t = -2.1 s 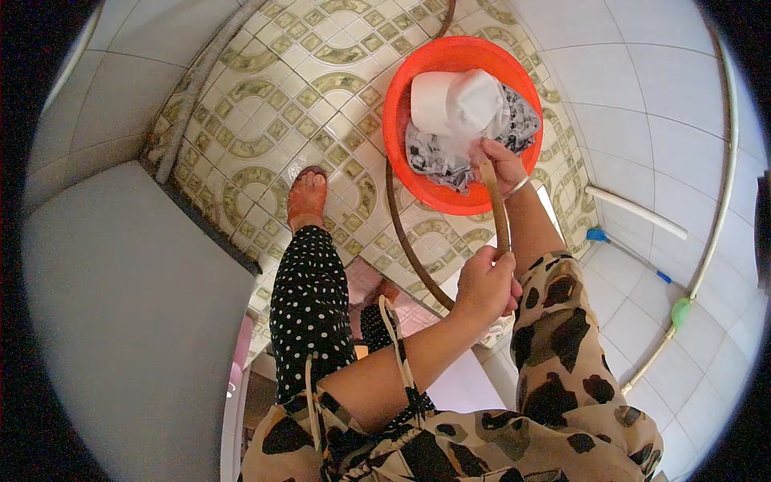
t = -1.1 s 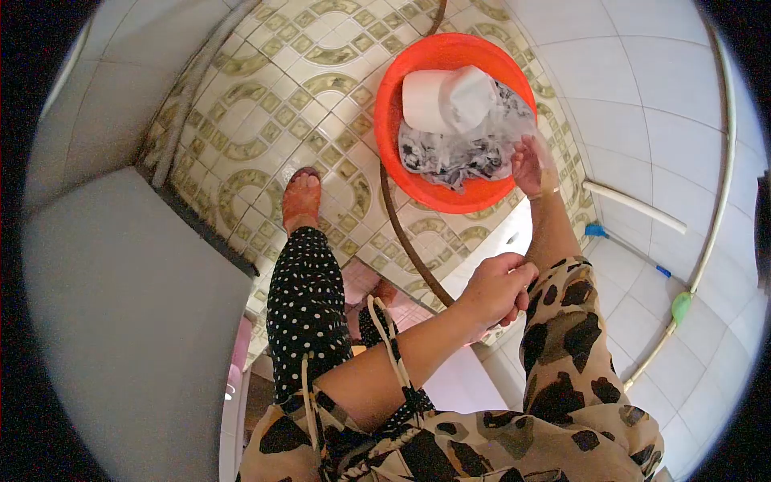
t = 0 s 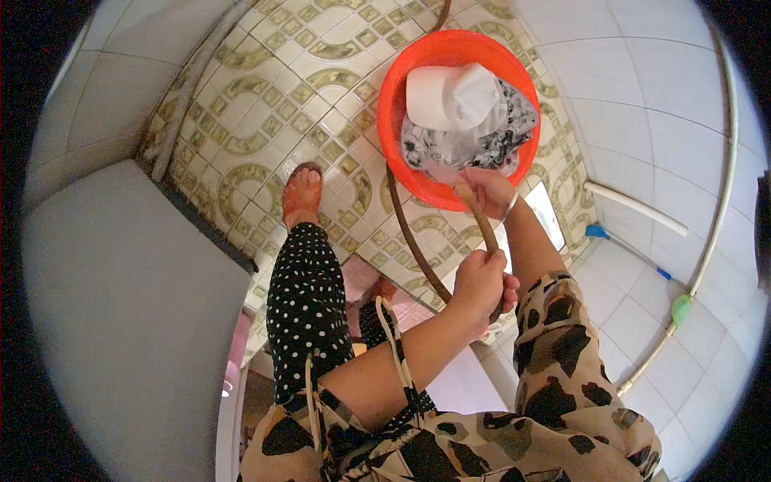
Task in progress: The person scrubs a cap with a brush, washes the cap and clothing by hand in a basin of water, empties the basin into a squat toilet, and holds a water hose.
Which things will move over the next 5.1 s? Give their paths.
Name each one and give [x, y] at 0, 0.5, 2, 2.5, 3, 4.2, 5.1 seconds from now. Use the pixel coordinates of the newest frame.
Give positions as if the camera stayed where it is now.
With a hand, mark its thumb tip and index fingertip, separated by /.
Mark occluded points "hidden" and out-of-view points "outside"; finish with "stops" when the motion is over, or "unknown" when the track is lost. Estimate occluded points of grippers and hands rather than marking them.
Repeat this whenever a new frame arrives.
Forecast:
brown rubber water hose: [485, 227] [506, 232] [529, 226] [529, 239] [500, 230] [501, 225] [491, 225]
left hand: [502, 253]/[506, 267] [514, 265]/[516, 279] [532, 266]/[533, 276] [530, 274]/[532, 286] [510, 263]/[514, 276] [516, 255]/[521, 266] [503, 255]/[507, 264]
right hand: [466, 170]/[456, 178] [485, 154]/[474, 161] [515, 133]/[504, 135] [521, 153]/[512, 157] [481, 160]/[473, 166] [479, 142]/[474, 147] [465, 149]/[457, 155]

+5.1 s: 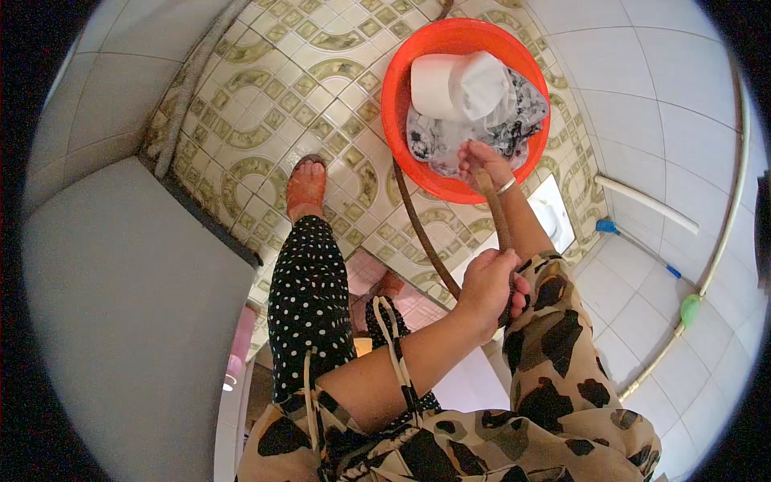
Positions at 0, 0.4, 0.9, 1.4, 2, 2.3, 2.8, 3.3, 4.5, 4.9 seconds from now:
brown rubber water hose: [500, 221] [497, 220] [500, 213] [528, 205] [522, 207] [541, 223] [541, 224] [524, 215] [517, 212] [542, 230]
left hand: [513, 253]/[517, 262] [513, 252]/[518, 263] [517, 250]/[521, 259] [532, 247]/[535, 251] [528, 246]/[532, 252] [540, 261]/[541, 274] [538, 264]/[537, 277] [527, 254]/[528, 264] [525, 250]/[527, 261] [541, 269]/[540, 283]
right hand: [473, 141]/[464, 147] [468, 144]/[461, 152] [476, 125]/[468, 128] [501, 97]/[494, 100] [500, 100]/[485, 98] [527, 113]/[518, 112] [533, 127]/[527, 128] [513, 124]/[505, 126] [500, 108]/[490, 109] [514, 128]/[506, 127]

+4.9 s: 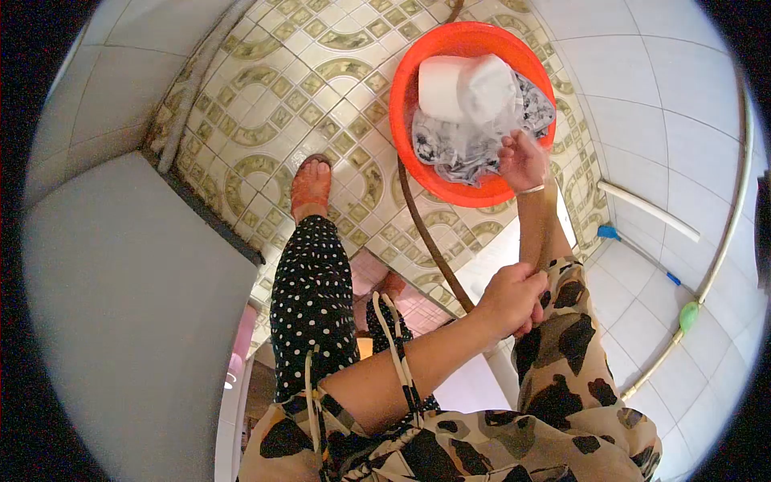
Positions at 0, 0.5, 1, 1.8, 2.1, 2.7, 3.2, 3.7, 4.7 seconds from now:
brown rubber water hose: [548, 236] [518, 230] [492, 222] [513, 243] [536, 240] [508, 218] [523, 215] [529, 226] [484, 209]
left hand: [546, 275]/[545, 289] [519, 260]/[522, 273] [505, 258]/[511, 269] [525, 278]/[528, 290] [537, 277]/[539, 290] [521, 252]/[523, 261] [524, 244]/[526, 252] [533, 259]/[531, 269] [505, 241]/[507, 252]
right hand: [522, 134]/[513, 133] [497, 141]/[489, 143] [447, 148]/[444, 154] [485, 159]/[479, 161] [517, 142]/[511, 144] [472, 132]/[461, 129] [539, 130]/[526, 119] [529, 144]/[524, 133] [464, 148]/[460, 147]

